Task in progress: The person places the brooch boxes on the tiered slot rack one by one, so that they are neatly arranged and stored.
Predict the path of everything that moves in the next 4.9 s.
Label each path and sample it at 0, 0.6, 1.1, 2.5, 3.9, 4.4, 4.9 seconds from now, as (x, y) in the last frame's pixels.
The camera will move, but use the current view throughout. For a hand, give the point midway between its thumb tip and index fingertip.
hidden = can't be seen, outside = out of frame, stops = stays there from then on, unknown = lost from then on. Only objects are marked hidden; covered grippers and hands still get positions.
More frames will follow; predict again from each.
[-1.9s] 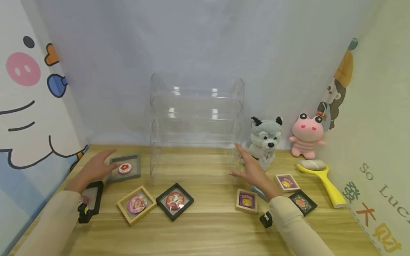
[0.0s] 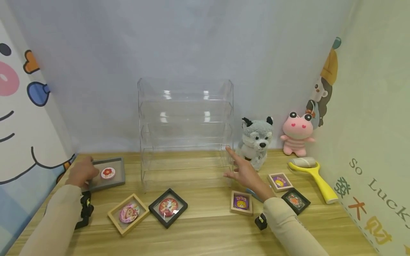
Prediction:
gray brooch box with red flower badge: (107, 174) (103, 151) (99, 139) (162, 103) (174, 103) (170, 104) (169, 107)
left hand: (97, 164) (92, 146) (90, 134) (149, 97) (164, 96) (161, 96) (159, 98)

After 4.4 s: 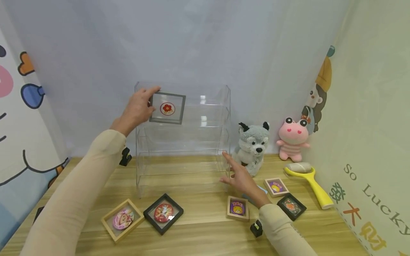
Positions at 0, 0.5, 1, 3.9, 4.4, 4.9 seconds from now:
black brooch box with Christmas tree badge: (38, 213) (38, 213) (38, 213) hidden hidden (68, 199)

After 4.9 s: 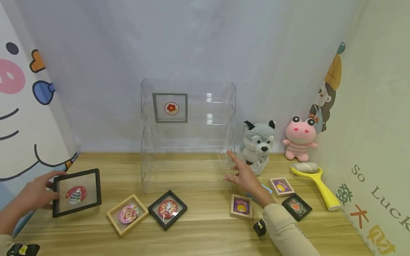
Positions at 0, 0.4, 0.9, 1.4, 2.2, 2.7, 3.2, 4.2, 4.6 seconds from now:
black brooch box with Christmas tree badge: (77, 193) (88, 180) (112, 170) (150, 156) (188, 128) (201, 109) (208, 103) (215, 107) (215, 109)
left hand: (69, 181) (79, 168) (105, 157) (142, 145) (177, 119) (192, 102) (200, 97) (206, 98) (205, 100)

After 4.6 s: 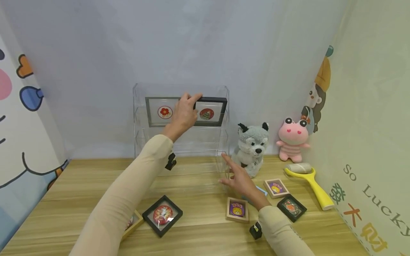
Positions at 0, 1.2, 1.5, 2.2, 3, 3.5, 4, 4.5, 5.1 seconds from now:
left hand: (198, 103) (198, 102) (196, 114) (174, 172) (165, 207) (164, 210) (167, 210) stops

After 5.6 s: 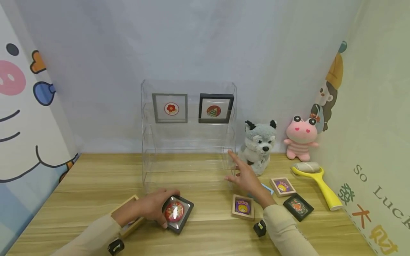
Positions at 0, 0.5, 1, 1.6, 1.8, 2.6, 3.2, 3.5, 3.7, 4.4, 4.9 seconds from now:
black brooch box with red-orange badge: (176, 213) (175, 210) (175, 211) (176, 201) (175, 189) (186, 146) (180, 128) (176, 127) (176, 129) (174, 131) (171, 133)
left hand: (173, 206) (172, 202) (172, 200) (172, 190) (171, 180) (179, 140) (174, 123) (171, 122) (171, 124) (170, 124) (166, 125)

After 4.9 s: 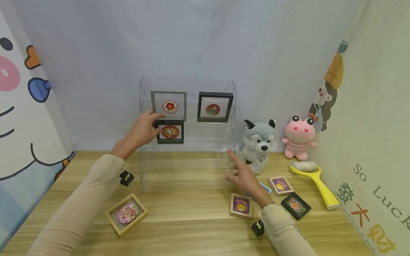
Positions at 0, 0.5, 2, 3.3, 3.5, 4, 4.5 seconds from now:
wooden brooch box with pink badge: (127, 214) (127, 214) (127, 213) (128, 212) (130, 212) (130, 210) (128, 205)
left hand: (164, 124) (159, 120) (134, 201) (127, 209) (128, 208) (129, 207) (127, 202)

